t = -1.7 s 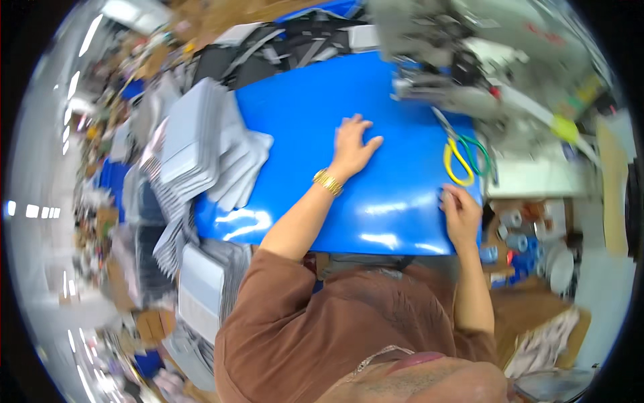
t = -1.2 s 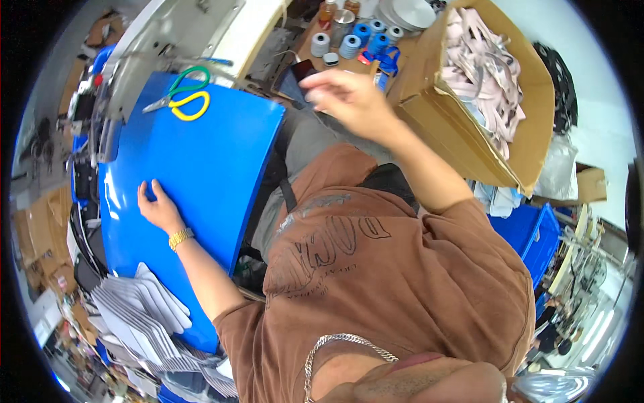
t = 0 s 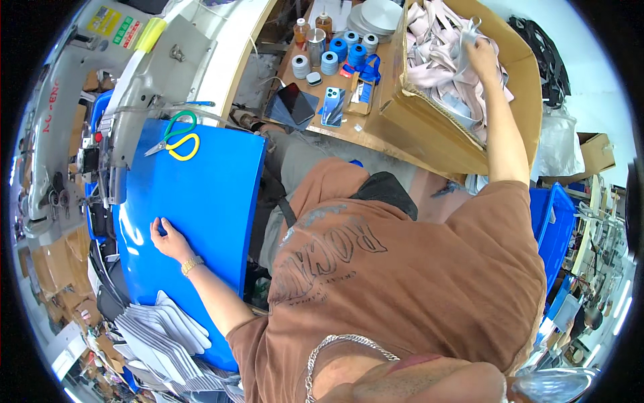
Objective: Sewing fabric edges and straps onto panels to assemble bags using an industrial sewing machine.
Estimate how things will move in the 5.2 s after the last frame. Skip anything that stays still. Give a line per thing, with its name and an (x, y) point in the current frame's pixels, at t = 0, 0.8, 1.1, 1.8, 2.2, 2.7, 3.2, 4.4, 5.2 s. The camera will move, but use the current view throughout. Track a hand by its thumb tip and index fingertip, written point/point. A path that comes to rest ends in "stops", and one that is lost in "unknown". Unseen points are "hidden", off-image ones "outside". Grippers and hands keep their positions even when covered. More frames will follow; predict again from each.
pink and grey zipper strip loop: (466, 52) (133, 205) (179, 314) (226, 252) (214, 251) (116, 248) (168, 226) (190, 249) (188, 258)
grey fabric panel with pink back: (146, 348) (146, 348) (146, 348) (146, 348) (146, 348) (146, 348) (155, 355) (228, 277) (227, 283)
left hand: (162, 218)/(156, 218) (184, 228)/(155, 197) (167, 308)/(165, 288) (231, 276)/(231, 262) (216, 270)/(231, 275) (127, 301)/(127, 302) (168, 356)/(163, 357) (194, 261)/(187, 256) (188, 261)/(184, 254)
right hand: (464, 40)/(468, 40) (106, 217)/(74, 186) (158, 265)/(120, 282) (215, 244)/(229, 228) (205, 236)/(215, 222) (140, 129)/(151, 127) (189, 198)/(193, 197) (213, 250)/(209, 241) (209, 257)/(208, 249)

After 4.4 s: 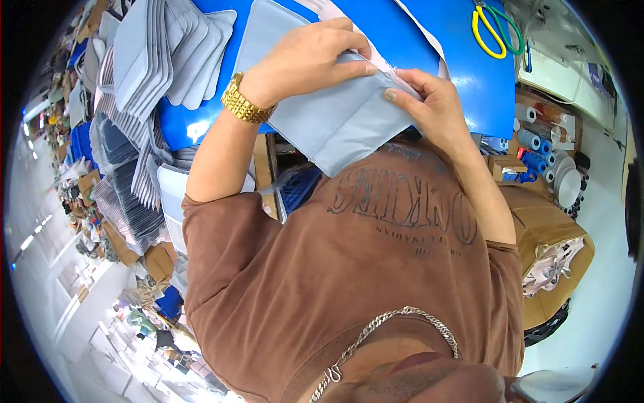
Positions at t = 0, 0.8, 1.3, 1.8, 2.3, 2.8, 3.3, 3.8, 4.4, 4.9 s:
pink and grey zipper strip loop: (374, 55) (361, 55) (426, 27) outside (516, 60) (478, 52) (448, 8) outside outside outside
grey fabric panel with pink back: (330, 106) (323, 107) (325, 99) (357, 52) (398, 12) outside outside outside outside outside
left hand: (366, 68)/(364, 54) (365, 61)/(369, 49) (346, 47)/(339, 43) outside outside unknown
right hand: (387, 92)/(389, 77) (380, 91)/(380, 80) (382, 75)/(388, 82) (442, 41)/(438, 49) (489, 11)/(481, 24) outside outside outside outside outside

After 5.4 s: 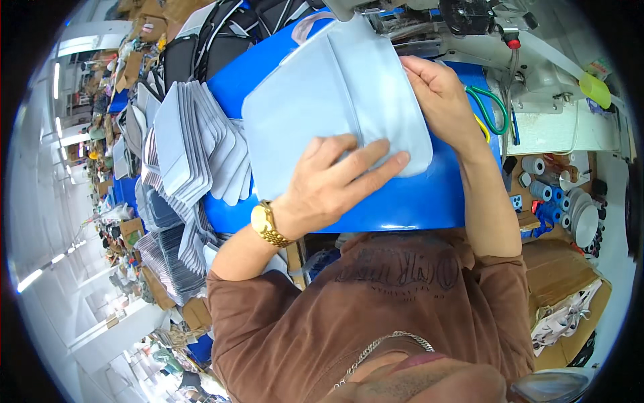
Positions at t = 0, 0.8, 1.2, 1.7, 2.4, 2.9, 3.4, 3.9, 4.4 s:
pink and grey zipper strip loop: (310, 24) (397, 84) (410, 116) (402, 76) (406, 67) (403, 67) (380, 107) (417, 105) (428, 114)
grey fabric panel with pink back: (334, 111) (284, 59) (315, 205) (364, 128) (346, 102) (308, 52) (273, 70) (354, 109) (359, 109)
left hand: (357, 175)/(397, 160) (331, 67)/(373, 51) (388, 91)/(384, 75) (403, 220)/(417, 199) (361, 178)/(405, 159) (333, 102)/(383, 85) (346, 74)/(371, 52) (403, 180)/(403, 107) (365, 180)/(394, 158)
right hand: (399, 68)/(388, 66) (394, 67)/(378, 56) (395, 69)/(386, 55) (396, 79)/(378, 58) (394, 67)/(376, 56) (393, 66)/(379, 56) (384, 60)/(381, 58) (417, 133)/(403, 123) (404, 168)/(398, 121)

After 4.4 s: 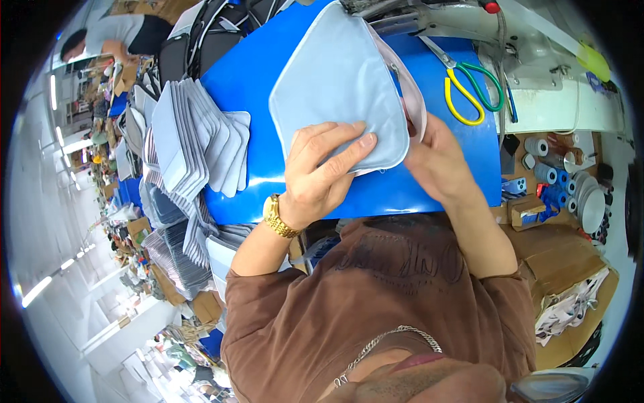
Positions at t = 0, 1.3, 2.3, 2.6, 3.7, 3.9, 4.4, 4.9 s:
pink and grey zipper strip loop: (411, 91) (377, 92) (379, 54) hidden hidden hidden hidden hidden
grey fabric panel with pink back: (337, 91) (324, 45) (362, 142) (353, 135) (338, 101) (329, 100) (300, 73) (319, 44)
left hand: (349, 163)/(374, 138) (303, 81)/(353, 60) (358, 47)/(360, 27) (360, 58)/(347, 32) (293, 135)/(291, 118) (280, 137)/(278, 121) (241, 91)/(242, 80) (266, 69)/(270, 60)
right hand: (388, 148)/(381, 101) (384, 77)/(371, 74) (382, 122)/(398, 133) (385, 111)/(399, 137) (392, 74)/(385, 52) (392, 65)/(373, 43) (376, 42)/(359, 31) unknown

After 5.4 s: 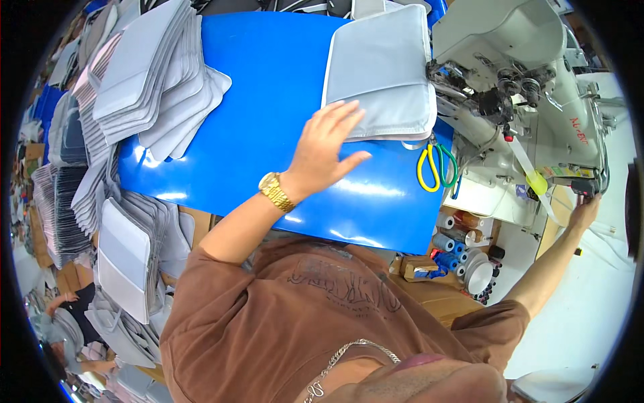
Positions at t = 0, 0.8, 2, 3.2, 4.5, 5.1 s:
pink and grey zipper strip loop: hidden hidden (288, 185) (280, 205) (335, 237) (363, 184)
grey fabric panel with pink back: (380, 73) (341, 63) (297, 150) (311, 179) (312, 262) (315, 225)
grey pocket panel with pink back: (125, 258) (125, 258) (124, 269) (295, 150) (347, 238) (411, 212)
left hand: (362, 151)/(361, 111) (358, 109)/(379, 95) (146, 287)/(126, 273) (239, 147)/(238, 138) (313, 229)/(308, 210) (359, 162)/(361, 144)
right hand: (597, 195)/(592, 187) (602, 195)/(598, 186) (316, 199)/(311, 176) (325, 216)/(326, 207) (364, 243)/(384, 234) (370, 186)/(371, 176)

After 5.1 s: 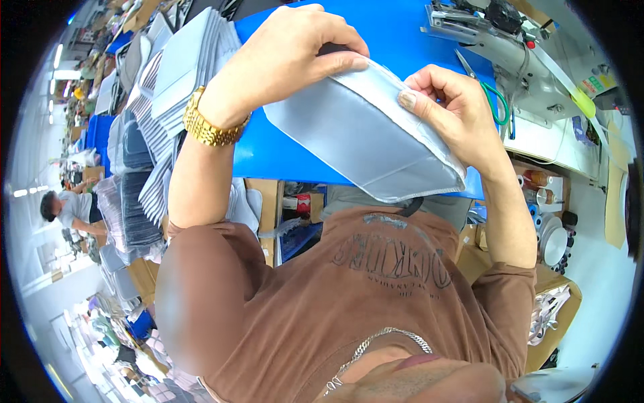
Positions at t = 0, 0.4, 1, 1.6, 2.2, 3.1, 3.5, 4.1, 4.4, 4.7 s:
pink and grey zipper strip loop: (392, 93) (422, 59) (437, 37) (433, 43) (427, 36) (431, 23) (423, 26) (395, 95) (440, 74) (440, 57)
grey fabric panel with pink back: (357, 141) (390, 97) (407, 67) (398, 58) (396, 4) outside (388, 4) (360, 26) (396, 69) (397, 50)
grey pocket panel with pink back: (448, 118) (475, 121) (482, 100) (458, 103) (437, 48) (440, 36) (434, 40) (407, 99) (451, 111) (451, 81)
left hand: (374, 62)/(373, 51) (402, 28)/(398, 20) (422, 2)/outside outside (421, 40)/(411, 18) (414, 37)/(435, 19) (430, 45)/(439, 36) (438, 27)/(434, 18) (439, 49)/(437, 37) (443, 115)/(448, 95)
right hand: (402, 99)/(405, 95) (429, 58)/(419, 47) (445, 41)/(436, 33) (440, 35)/(435, 30) (442, 30)/(433, 32) (419, 40)/(417, 65) (407, 51)/(400, 67) (420, 37)/(419, 56) (435, 79)/(436, 89) (440, 102)/(427, 118)

